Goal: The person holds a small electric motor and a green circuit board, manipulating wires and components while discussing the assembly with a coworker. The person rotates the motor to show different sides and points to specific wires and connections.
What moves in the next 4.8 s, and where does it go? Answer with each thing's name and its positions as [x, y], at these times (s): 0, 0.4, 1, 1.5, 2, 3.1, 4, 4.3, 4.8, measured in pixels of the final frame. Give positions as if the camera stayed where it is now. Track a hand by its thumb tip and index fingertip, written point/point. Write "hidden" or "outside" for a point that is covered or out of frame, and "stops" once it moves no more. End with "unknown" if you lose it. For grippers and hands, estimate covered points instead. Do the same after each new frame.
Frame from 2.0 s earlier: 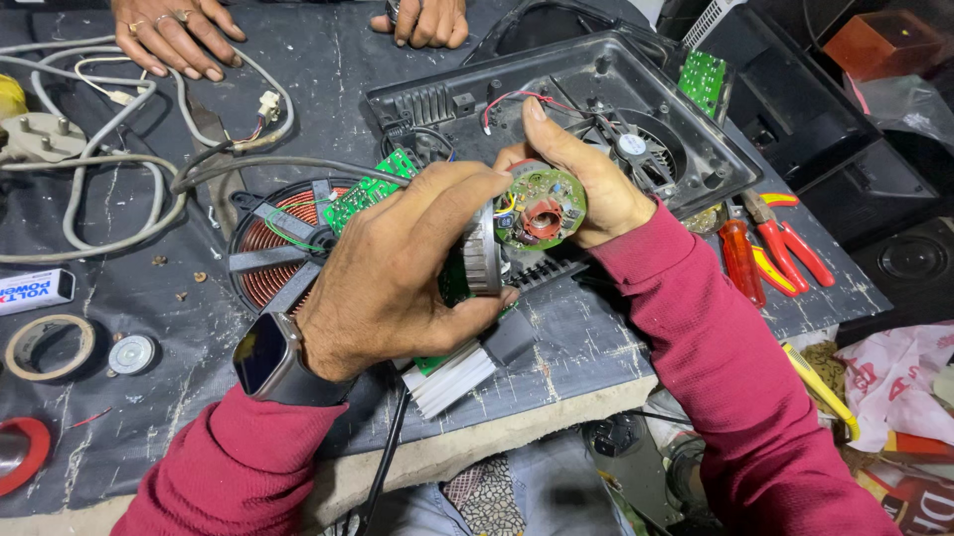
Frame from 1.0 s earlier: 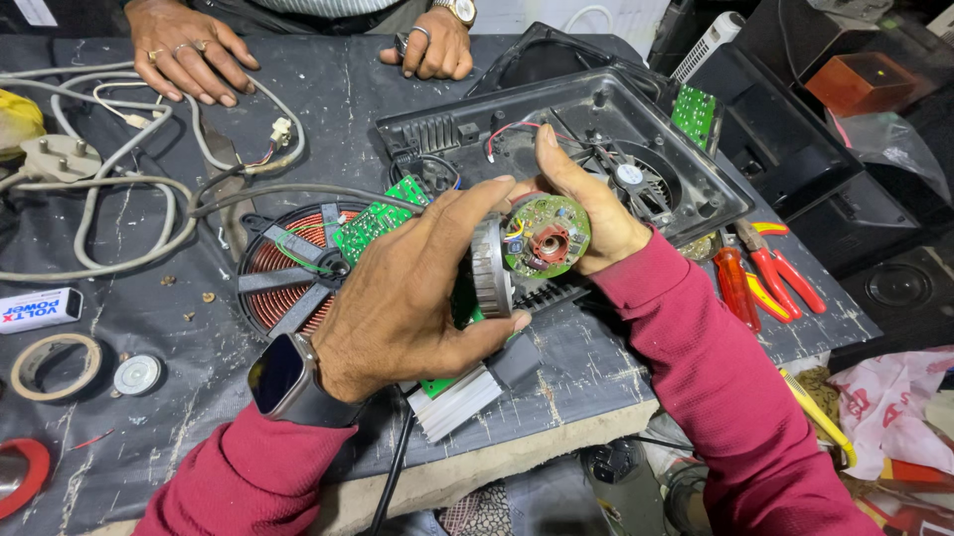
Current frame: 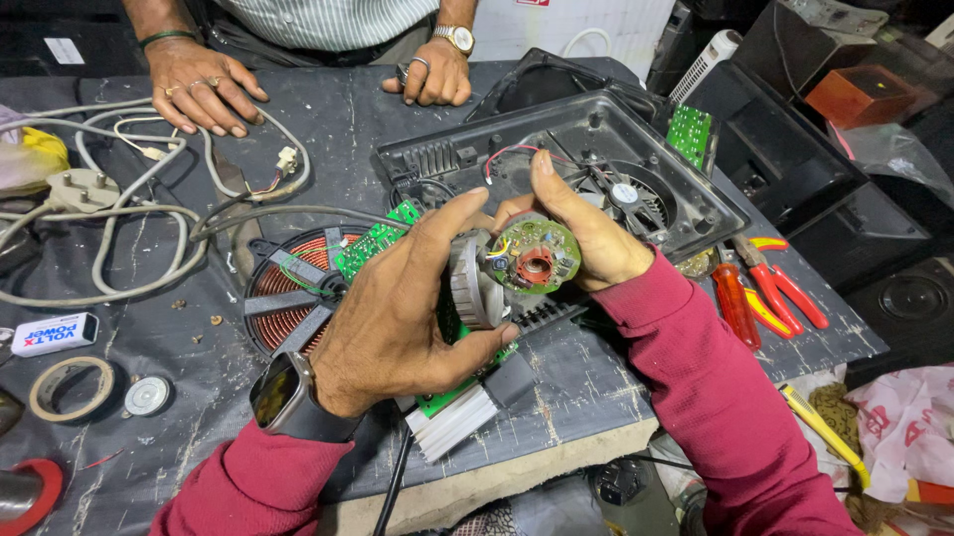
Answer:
round silver motor end cap: [475, 280] [475, 281] [475, 279] [476, 281] [476, 280] [486, 275] [487, 268] [493, 266] [497, 270]
left hand: [507, 334]/[475, 188] [509, 336]/[472, 190] [512, 328]/[469, 185] [512, 334]/[469, 187] [515, 335]/[468, 185] [531, 328]/[474, 176] [527, 319]/[477, 178] [532, 318]/[479, 176] [538, 329]/[483, 177]

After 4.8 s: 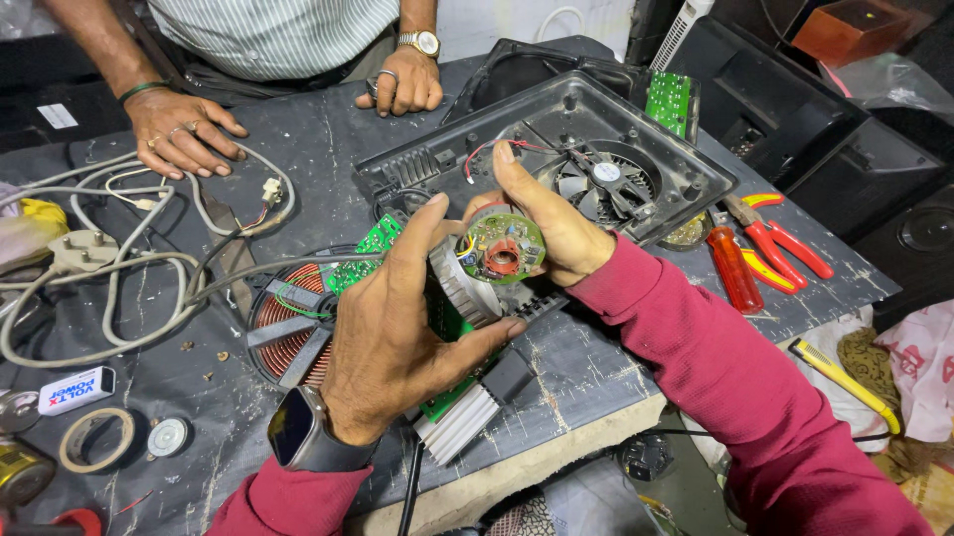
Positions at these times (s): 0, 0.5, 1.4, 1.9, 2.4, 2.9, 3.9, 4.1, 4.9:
motor stator with round green circuit board: [501, 244] [502, 244] [502, 245] [497, 245] [474, 244] [466, 242] [452, 246] [455, 243] [442, 266]
round silver motor end cap: [462, 281] [463, 282] [465, 280] [458, 274] [427, 261] [414, 268] [398, 255] [401, 258] [410, 289]
left hand: [515, 332]/[430, 195] [516, 334]/[429, 196] [518, 330]/[432, 197] [510, 328]/[428, 197] [478, 299]/[389, 186] [458, 302]/[372, 178] [452, 299]/[334, 160] [437, 295]/[340, 166] [457, 305]/[413, 208]
right hand: [509, 143]/[470, 232] [511, 142]/[473, 233] [508, 145]/[479, 237] [514, 149]/[467, 227] [490, 230]/[459, 226] [477, 293]/[452, 198] [454, 303]/[442, 202] [459, 295]/[448, 197] [440, 328]/[436, 220]

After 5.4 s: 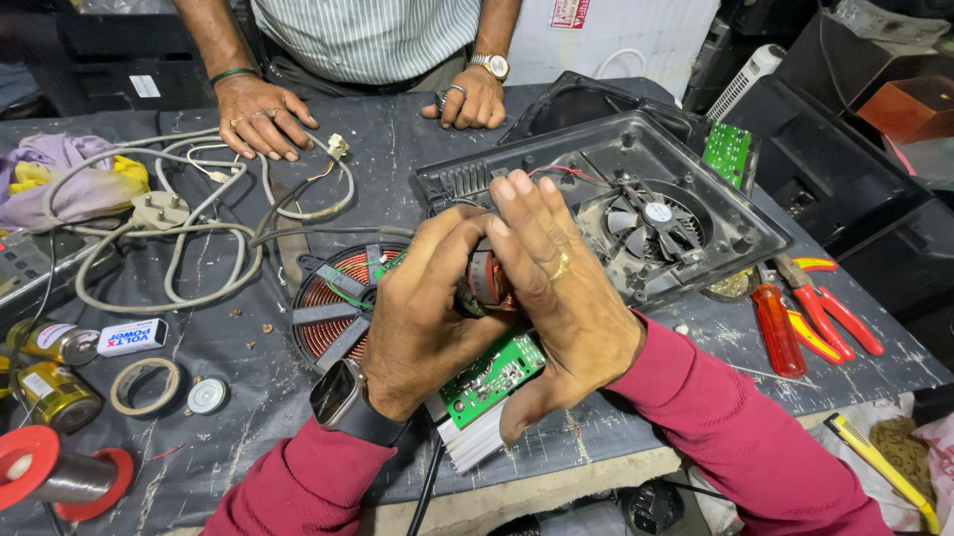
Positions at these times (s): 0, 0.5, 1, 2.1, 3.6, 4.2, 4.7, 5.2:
motor stator with round green circuit board: [486, 278] [476, 290] [467, 297] [494, 266] [564, 216] [563, 217] [546, 227] [517, 263]
round silver motor end cap: hidden hidden hidden [459, 288] [348, 208] [301, 327] stops
left hand: [518, 310]/[486, 220] [505, 316]/[490, 220] [506, 312]/[479, 221] [522, 299]/[479, 217] [407, 219]/[322, 136] [542, 302]/[509, 210] [531, 305]/[496, 209] [539, 308]/[497, 219]
right hand: [500, 443]/[500, 227] [496, 433]/[477, 232] [488, 435]/[456, 246] outside [589, 161]/[533, 200] [594, 161]/[550, 196] [576, 173]/[536, 203] [527, 242]/[496, 226]

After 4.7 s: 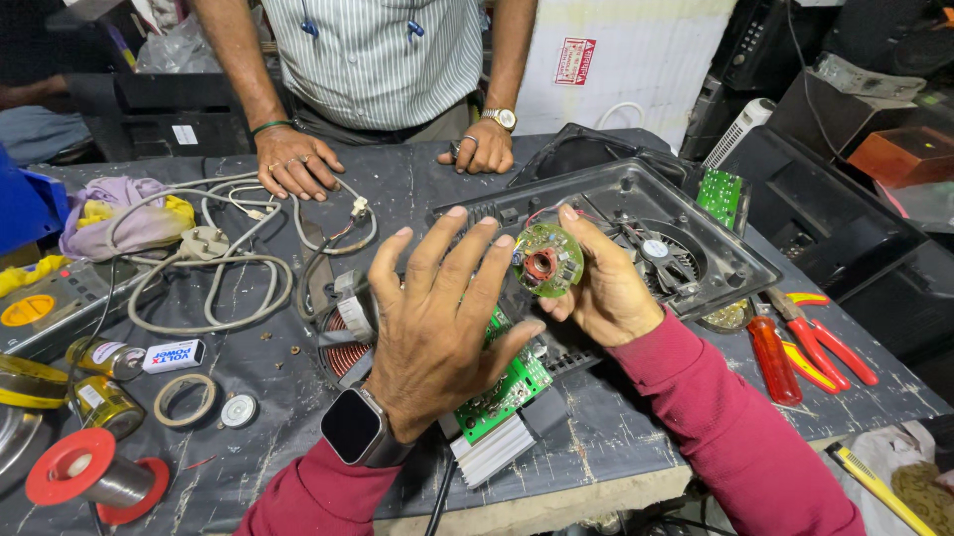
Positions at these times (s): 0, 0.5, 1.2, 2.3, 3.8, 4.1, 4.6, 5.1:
motor stator with round green circuit board: [547, 259] [519, 289] [516, 281] [508, 281] [519, 285] stops
left hand: [533, 327]/[500, 241] [539, 329]/[501, 249] [537, 322]/[486, 253] [532, 326]/[481, 254] [523, 327]/[491, 242] [520, 326]/[491, 244] [517, 328]/[478, 243] [507, 312]/[479, 258]
right hand: [573, 210]/[538, 237] [528, 270]/[502, 258] [678, 279]/[549, 177] [601, 356]/[510, 182] [547, 324]/[519, 216] [519, 346]/[499, 241] [541, 327]/[513, 243] [563, 232]/[513, 237]

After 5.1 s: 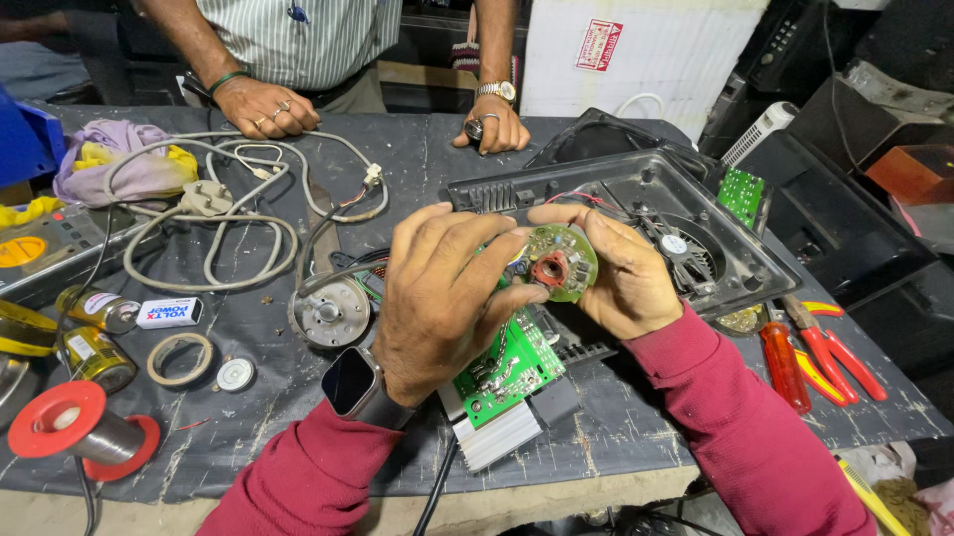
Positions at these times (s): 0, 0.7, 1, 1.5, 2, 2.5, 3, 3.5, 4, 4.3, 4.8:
motor stator with round green circuit board: [556, 264] [582, 269] stops
left hand: [540, 293]/[518, 233] [532, 296]/[536, 261] [531, 292]/[536, 269] [535, 294]/[538, 266] [536, 300]/[541, 265] [531, 298]/[541, 264] [530, 295]/[537, 264] [538, 296]/[535, 271] [536, 299]/[532, 273] [528, 299]/[530, 273] [540, 290]/[536, 244]
right hand: [599, 214]/[543, 216] [600, 207]/[550, 232] [607, 204]/[553, 235] [615, 202]/[552, 236] [623, 198]/[547, 245] [635, 196]/[550, 246] [617, 207]/[558, 245] [629, 200]/[559, 240] [648, 196]/[555, 240] [643, 196]/[554, 249] [636, 193]/[552, 243]

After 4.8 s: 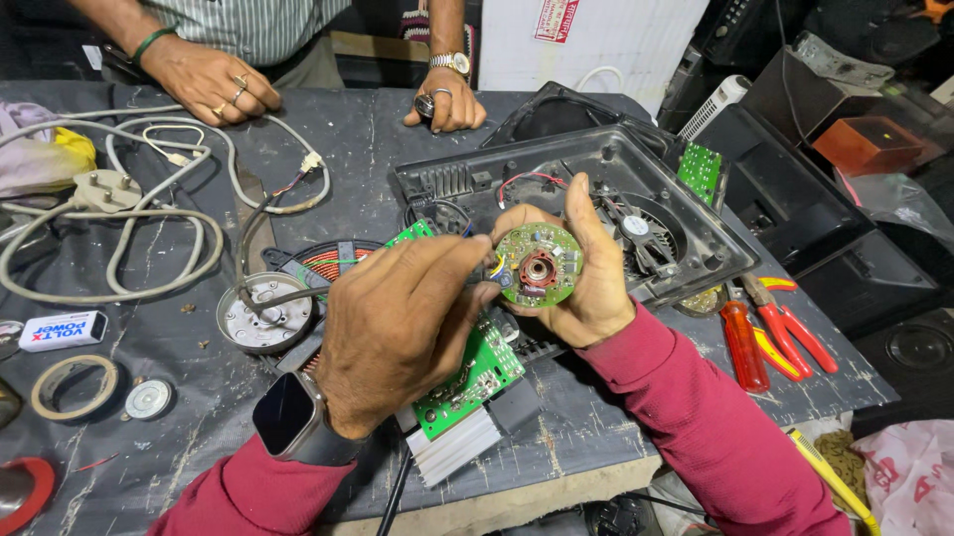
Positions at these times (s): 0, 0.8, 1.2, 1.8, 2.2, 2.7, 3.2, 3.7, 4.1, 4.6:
motor stator with round green circuit board: [538, 265] [505, 247] [499, 246] [498, 244] [488, 241] [484, 245] [477, 246] [480, 234] [500, 266] [518, 258]
left hand: [490, 288]/[482, 238] [496, 300]/[485, 237] [475, 301]/[467, 233] [477, 289]/[468, 218] [475, 275]/[461, 214] [467, 272]/[452, 217] [472, 280]/[451, 223] [455, 280]/[440, 205] [458, 272]/[459, 218] [483, 290]/[473, 232]
right hand: [592, 175]/[503, 232] [519, 260]/[487, 221] [483, 310]/[490, 202] [502, 293]/[494, 195] [503, 281]/[492, 201] [509, 267]/[476, 210] [502, 276]/[468, 212] [528, 239]/[486, 176] [540, 218]/[474, 202] [548, 202]/[489, 218]

